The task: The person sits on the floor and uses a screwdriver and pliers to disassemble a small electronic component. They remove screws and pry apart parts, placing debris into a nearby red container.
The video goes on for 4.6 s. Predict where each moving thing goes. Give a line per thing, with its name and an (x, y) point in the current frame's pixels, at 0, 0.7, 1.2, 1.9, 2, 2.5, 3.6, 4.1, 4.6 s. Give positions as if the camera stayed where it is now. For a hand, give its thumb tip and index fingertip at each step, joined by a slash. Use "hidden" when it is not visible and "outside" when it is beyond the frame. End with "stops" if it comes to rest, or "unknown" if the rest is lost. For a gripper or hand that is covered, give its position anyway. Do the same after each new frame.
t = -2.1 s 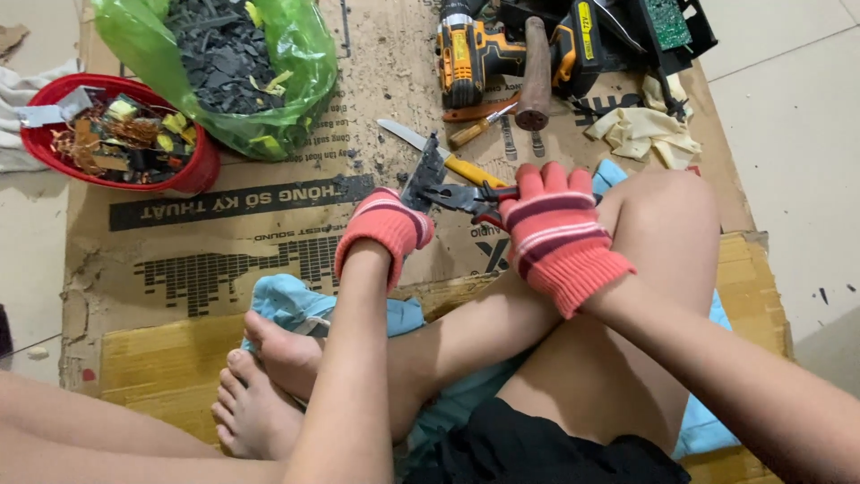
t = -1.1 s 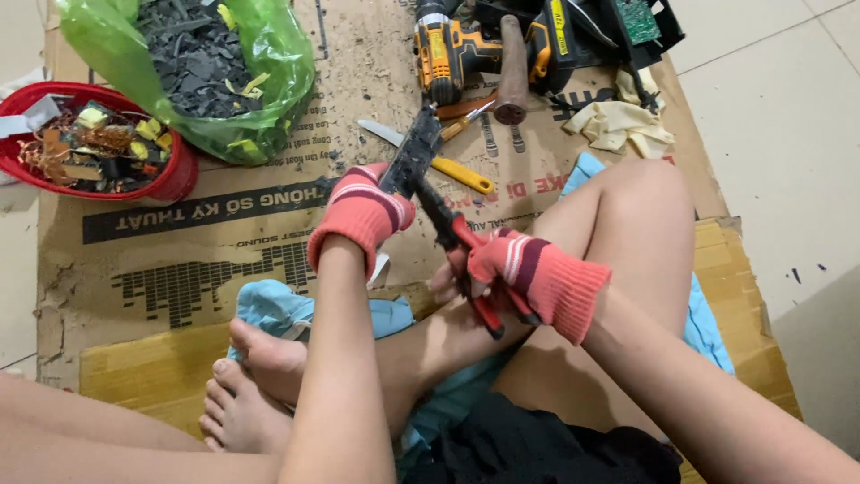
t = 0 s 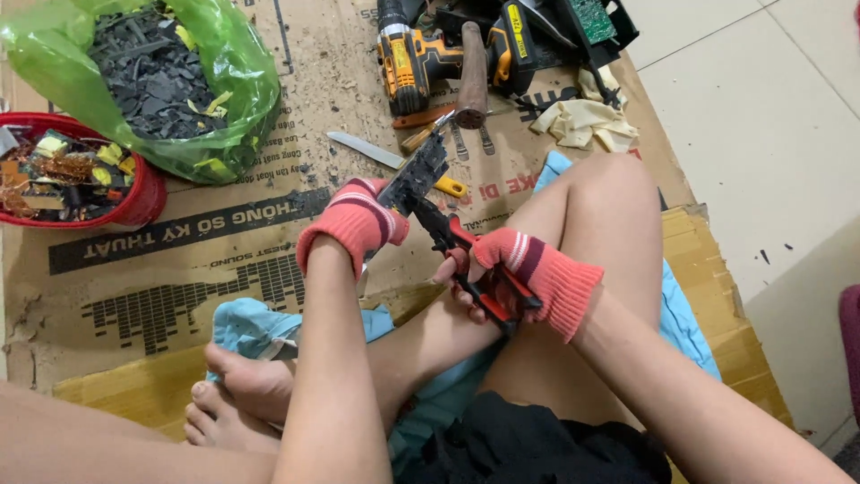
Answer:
dark circuit board: (410, 181) (356, 178) (375, 173) (370, 172) (365, 180) (366, 176) (389, 172) (398, 186) (396, 204)
red and black pliers: (470, 259) (462, 236) (441, 264) (432, 230) (423, 228) (443, 231) (436, 232) (447, 242) (452, 241)
left hand: (390, 218)/(375, 194) (370, 227)/(344, 203) (372, 231)/(362, 205) (376, 231)/(359, 197) (378, 231)/(359, 195) (378, 236)/(357, 195) (385, 231)/(373, 198) (375, 240)/(367, 210) (375, 253)/(370, 225)
right hand: (480, 276)/(443, 275) (477, 267)/(460, 266) (461, 284)/(424, 286) (456, 261)/(451, 260) (456, 257)/(455, 254) (476, 267)/(472, 262) (475, 272)/(454, 269) (483, 280)/(470, 284) (491, 274)/(485, 270)

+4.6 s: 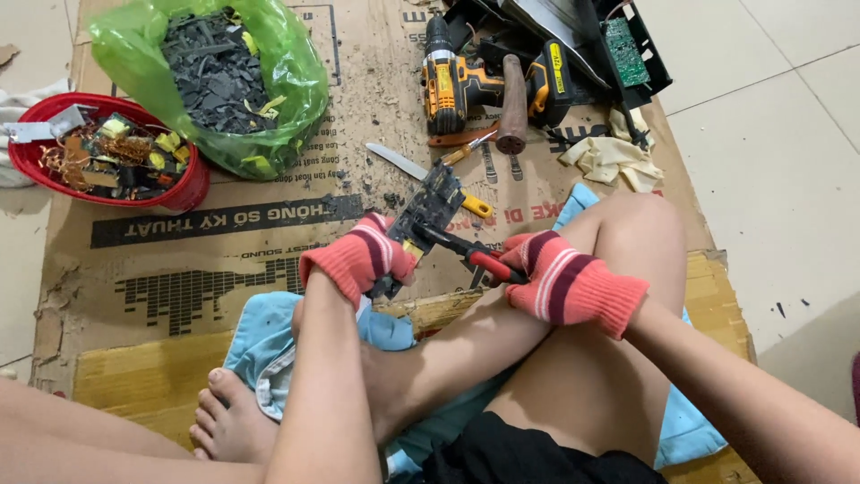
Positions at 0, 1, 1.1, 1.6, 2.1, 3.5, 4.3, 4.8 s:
dark circuit board: (423, 218) (410, 185) (404, 184) (366, 202) (381, 241) (387, 246) (386, 247) (396, 253)
red and black pliers: (481, 257) (465, 250) (459, 248) (500, 222) (495, 185) (506, 211) stops
yellow-handled knife: (430, 179) (430, 179) (430, 179) (430, 179) (430, 179) (418, 221) (394, 219) (429, 196)
left hand: (399, 263)/(396, 235) (414, 244)/(412, 218) (408, 247)/(410, 217) (385, 237)/(382, 235) (403, 265)/(412, 256) (406, 265)/(412, 260) (406, 268)/(415, 266) (416, 278)/(423, 269)
right hand: (510, 293)/(504, 289) (485, 300)/(468, 293) (481, 291)/(467, 289) (507, 254)/(518, 252) (491, 201)/(492, 182) (422, 230)/(412, 221) (400, 227)/(399, 219) (422, 202)/(426, 198)

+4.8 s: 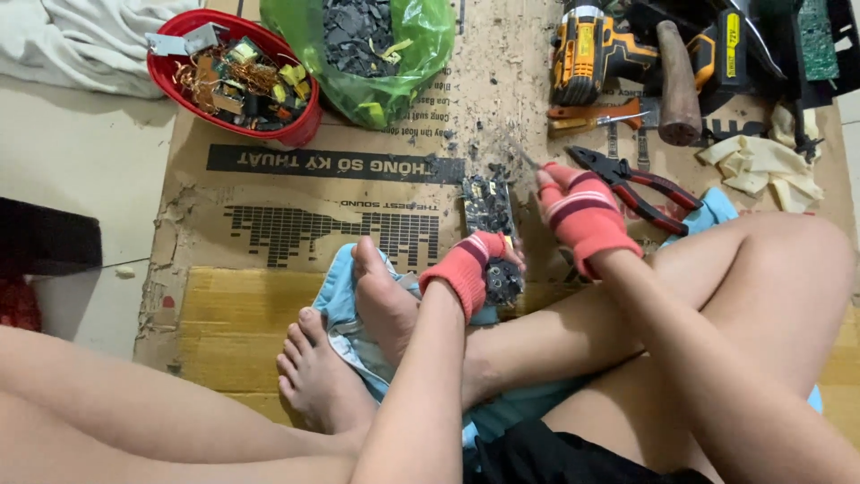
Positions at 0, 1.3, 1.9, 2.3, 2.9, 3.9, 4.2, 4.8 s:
dark circuit board: (492, 229) (514, 167) (550, 194) (525, 227) (475, 238) (450, 175) (487, 195) (470, 196)
yellow-handled knife: (540, 172) (612, 204) (578, 211) (556, 231) (535, 184) (534, 143) stops
left hand: (509, 258)/(518, 250) (493, 153)/(485, 161) (518, 185)/(513, 184) (492, 213)/(491, 209) (459, 233)/(459, 226) (498, 212)/(484, 216) (507, 242)/(483, 224) (551, 235)/(531, 232)
right hand: (532, 178)/(534, 174) (591, 178)/(569, 182) (539, 207)/(537, 202) (519, 222)/(521, 225) (534, 198)/(554, 170) (527, 244)/(533, 224) (535, 238)/(542, 221) (580, 196)/(553, 192)

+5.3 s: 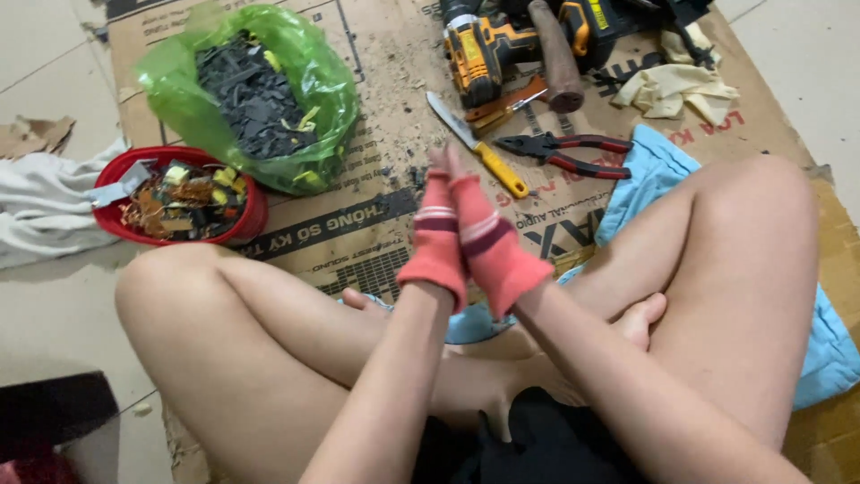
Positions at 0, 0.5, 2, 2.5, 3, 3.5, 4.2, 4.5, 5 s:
dark circuit board: (428, 226) (428, 226) (428, 226) (428, 226) (428, 226) (400, 223) (428, 227) (434, 225) (435, 226)
small wooden-handled screwdriver: (508, 110) (508, 110) (508, 110) (507, 122) (501, 182) (486, 221) (494, 227) (499, 250) (497, 237)
left hand: (477, 173)/(487, 177) (465, 191)/(478, 190) (472, 152)/(465, 137) (490, 142)/(475, 115) (485, 218)/(455, 204) (430, 236)/(381, 229) (430, 250)/(397, 207) (433, 254)/(410, 211) (434, 256)/(412, 210)
right hand: (465, 149)/(441, 167) (502, 128)/(469, 138) (501, 216)/(501, 210) (506, 218)/(503, 209) (499, 216)/(489, 226) (495, 227)/(487, 231) (502, 232)/(494, 236) (510, 269)/(498, 245) (507, 255)/(495, 243)

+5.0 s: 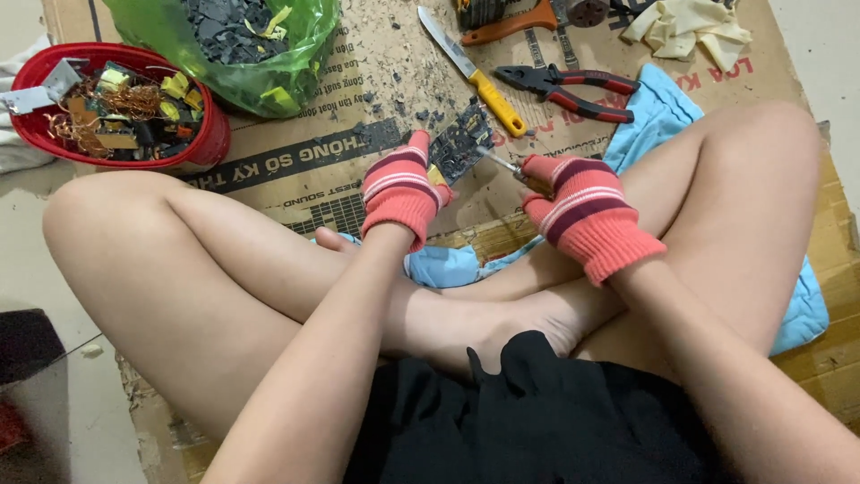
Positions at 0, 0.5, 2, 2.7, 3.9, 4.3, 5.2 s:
small wooden-handled screwdriver: (516, 171) (490, 174) hidden (479, 172) (482, 191) (506, 189) (487, 187)
left hand: (443, 190)/(421, 139) (443, 189)/(423, 136) (451, 201)/(429, 149) (450, 206)/(426, 154) (457, 197)/(429, 147) (453, 198)/(424, 147) (448, 204)/(423, 147)
right hand: (527, 189)/(514, 177) (501, 184)/(487, 179) (501, 167)/(516, 169) (489, 183)/(501, 183) (494, 219)/(493, 209) (523, 203)/(509, 195) (503, 184)/(497, 195)

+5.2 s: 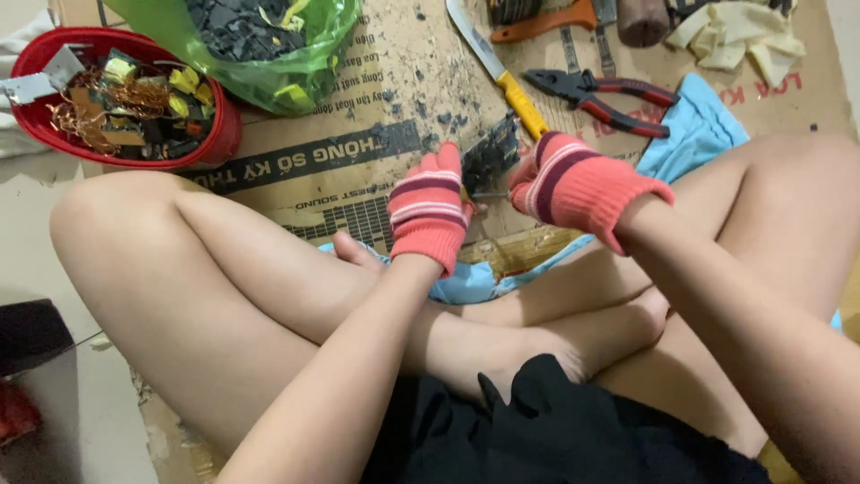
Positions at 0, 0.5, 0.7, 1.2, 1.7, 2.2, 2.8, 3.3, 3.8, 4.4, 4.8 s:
dark circuit board: (484, 161) (482, 162) (482, 163) (479, 158) (478, 154) (481, 147) (466, 145) (483, 154) (489, 154) (484, 150) (482, 152)
small wooden-handled screwdriver: (511, 196) (505, 197) (503, 201) (497, 216) (487, 217) (493, 213) (482, 208) (536, 190) (550, 184) (549, 173) (546, 174)
right hand: (527, 195)/(519, 203) (513, 199)/(504, 198) (513, 204)/(504, 204) (509, 233)/(500, 220) (490, 240)/(487, 222) (497, 231)/(497, 212) (473, 227)/(481, 207) (536, 209)/(540, 182) (568, 195)/(546, 186) (574, 193)/(552, 192) (572, 193)/(550, 194)

